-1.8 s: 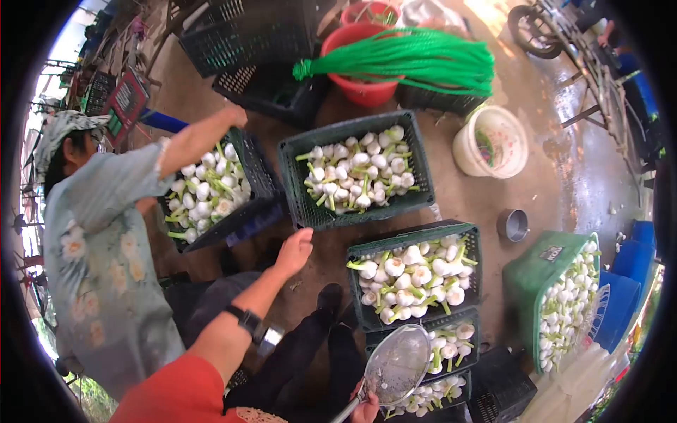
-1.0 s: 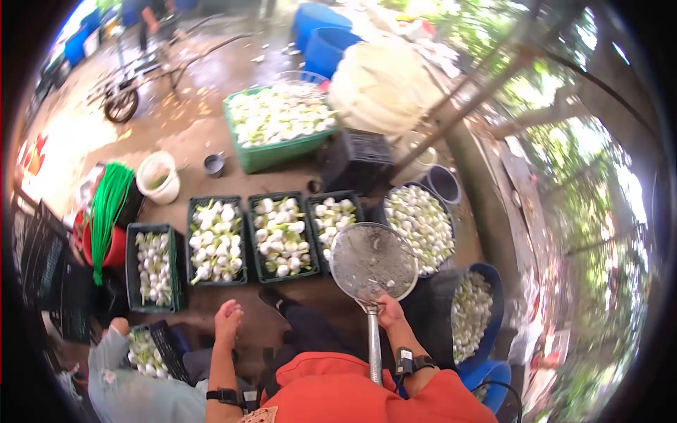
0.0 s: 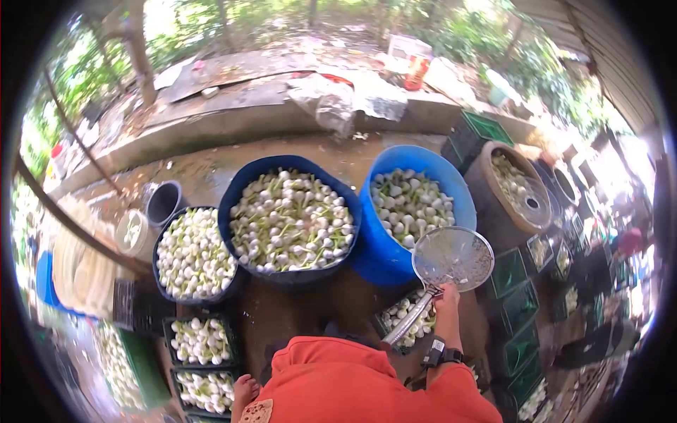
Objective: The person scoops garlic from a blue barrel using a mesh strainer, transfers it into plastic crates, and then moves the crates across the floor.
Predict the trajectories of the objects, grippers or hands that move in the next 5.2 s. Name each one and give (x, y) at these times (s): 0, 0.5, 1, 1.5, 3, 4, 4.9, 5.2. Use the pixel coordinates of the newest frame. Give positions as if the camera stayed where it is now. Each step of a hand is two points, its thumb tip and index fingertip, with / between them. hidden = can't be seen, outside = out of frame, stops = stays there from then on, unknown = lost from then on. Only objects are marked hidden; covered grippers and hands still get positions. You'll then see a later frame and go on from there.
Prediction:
metal mesh strainer: (453, 260) (461, 325) (480, 268) (443, 121) (447, 212) (422, 226) (412, 237) (412, 227)
left hand: (251, 378)/(248, 371) (240, 304)/(242, 298) (270, 263)/(272, 257) (277, 296)/(272, 291) (292, 268)/(292, 265) (380, 171)/(377, 155) stops
right hand: (440, 284)/(445, 278) (443, 346)/(453, 340) (452, 302)/(466, 294) (442, 163)/(448, 153) (450, 237)/(449, 241) (422, 240)/(419, 242) (413, 233)/(410, 237) (413, 235)/(413, 236)

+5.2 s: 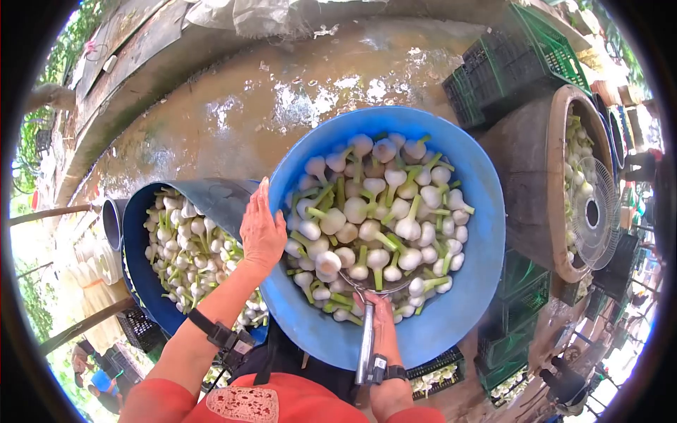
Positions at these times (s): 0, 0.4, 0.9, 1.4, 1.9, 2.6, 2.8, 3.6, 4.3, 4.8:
metal mesh strainer: (373, 270) (377, 260) (377, 262) (389, 265) (403, 280) (419, 417) outside outside outside outside
bunch of green-stemmed garlic bulbs: hidden hidden (378, 237) (386, 238) (388, 256) (429, 398) (411, 422) outside outside outside
left hand: (276, 214)/(266, 180) (344, 200)/(331, 171) (346, 198)/(327, 177) (363, 213)/(354, 196) (372, 248)/(372, 231) (438, 415)/(462, 411) outside outside outside outside
right hand: (369, 296)/(373, 285) (381, 270)/(378, 265) (372, 287)/(377, 275) (386, 295)/(395, 278) (396, 332)/(408, 305) outside/(405, 417) outside outside outside outside

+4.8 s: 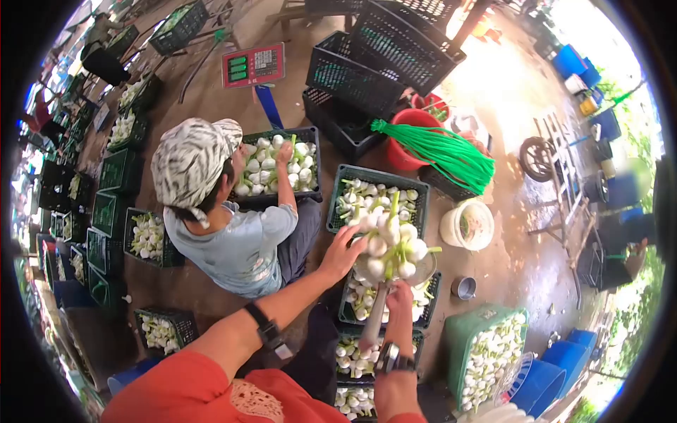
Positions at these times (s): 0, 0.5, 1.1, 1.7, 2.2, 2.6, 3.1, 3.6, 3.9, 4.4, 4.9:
metal mesh strainer: (394, 264) (363, 284) (193, 353) (125, 306) (109, 299) (116, 297) (121, 286) (123, 286) (120, 293) (98, 326) (98, 386)
bunch of green-stemmed garlic bulbs: (389, 243) (358, 206) hidden hidden hidden hidden hidden hidden hidden hidden hidden
single white garlic bulb: (127, 298) (127, 298) (127, 298) (127, 298) (127, 298) (127, 298) (127, 298) (125, 300) (93, 323) (149, 403) (151, 417)
left hand: (364, 252)/(358, 233) (258, 334)/(256, 327) (174, 397)/(174, 392) (170, 401)/(171, 400) (135, 380)/(136, 379) (108, 343)/(112, 344) (122, 304)/(121, 302) (125, 305)/(125, 305) (94, 330)/(95, 329) (149, 407)/(149, 405) (155, 422)/(155, 421)
right hand: (393, 285)/(396, 278) (365, 319)/(366, 313) (214, 374)/(213, 366) (133, 312)/(136, 311) (114, 303)/(118, 305) (116, 298)/(121, 293) (117, 291)/(122, 282) (118, 290)/(123, 282) (117, 295)/(122, 287) (95, 328)/(97, 319) (95, 384)/(92, 376)

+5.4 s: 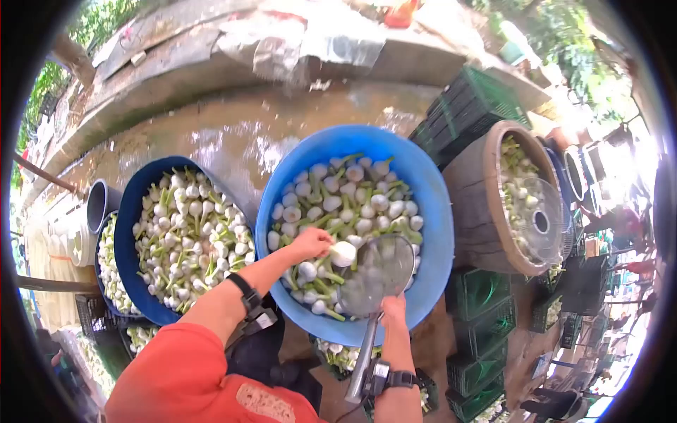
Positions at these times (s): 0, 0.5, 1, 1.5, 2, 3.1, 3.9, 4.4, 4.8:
metal mesh strainer: (378, 275) (351, 247) (355, 251) (367, 266) (375, 299) outside outside outside outside
bunch of green-stemmed garlic bulbs: hidden hidden (347, 246) (363, 259) (367, 277) outside outside outside outside
left hand: (327, 247)/(333, 247) (326, 182)/(309, 167) (343, 199)/(335, 192) (368, 222)/(364, 208) (392, 276)/(385, 237) outside outside outside outside
right hand: (381, 302)/(391, 286) (345, 261)/(352, 253) (351, 272)/(359, 261) (358, 299)/(373, 282) (357, 346)/(375, 320) outside outside outside outside

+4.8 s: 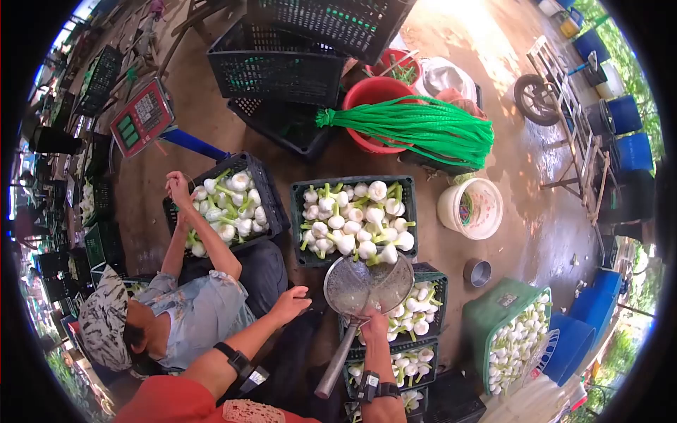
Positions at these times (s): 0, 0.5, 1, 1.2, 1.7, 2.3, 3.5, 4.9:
metal mesh strainer: (368, 283) (370, 295) (391, 396) (374, 407) outside outside outside outside
left hand: (310, 301)/(305, 288) (294, 353)/(293, 341) (247, 410)/(243, 401) outside outside outside outside outside
right hand: (365, 313)/(380, 297) (367, 329)/(386, 310) (389, 407)/(389, 399) (380, 410)/(377, 404) outside outside outside outside

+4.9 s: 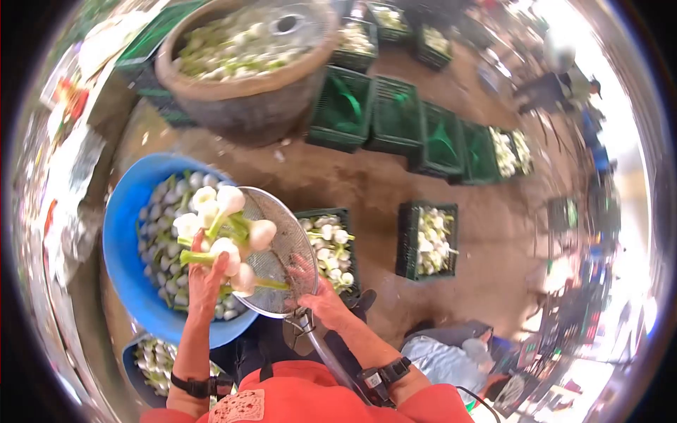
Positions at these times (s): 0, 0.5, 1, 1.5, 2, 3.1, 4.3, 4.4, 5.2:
metal mesh strainer: (267, 254) (468, 270) (473, 254) (458, 259) (210, 290) hidden hidden hidden hidden
bunch of green-stemmed garlic bulbs: (224, 235) (443, 250) (451, 236) (451, 236) hidden hidden hidden hidden hidden
left hand: (227, 256)/(207, 233) (461, 258)/(450, 241) (439, 274)/(427, 265) (447, 316)/(442, 312) (261, 351)/(258, 347) (419, 310)/(417, 302) (445, 228)/(443, 228) (442, 225)/(440, 225) (459, 237)/(455, 237)
right hand: (302, 303)/(298, 261) (468, 303)/(472, 282) (473, 273)/(480, 262) (450, 284)/(455, 271) (386, 315)/(380, 298) (468, 338)/(468, 334) (433, 351)/(433, 347) (428, 354)/(427, 349) (428, 362)/(429, 359)

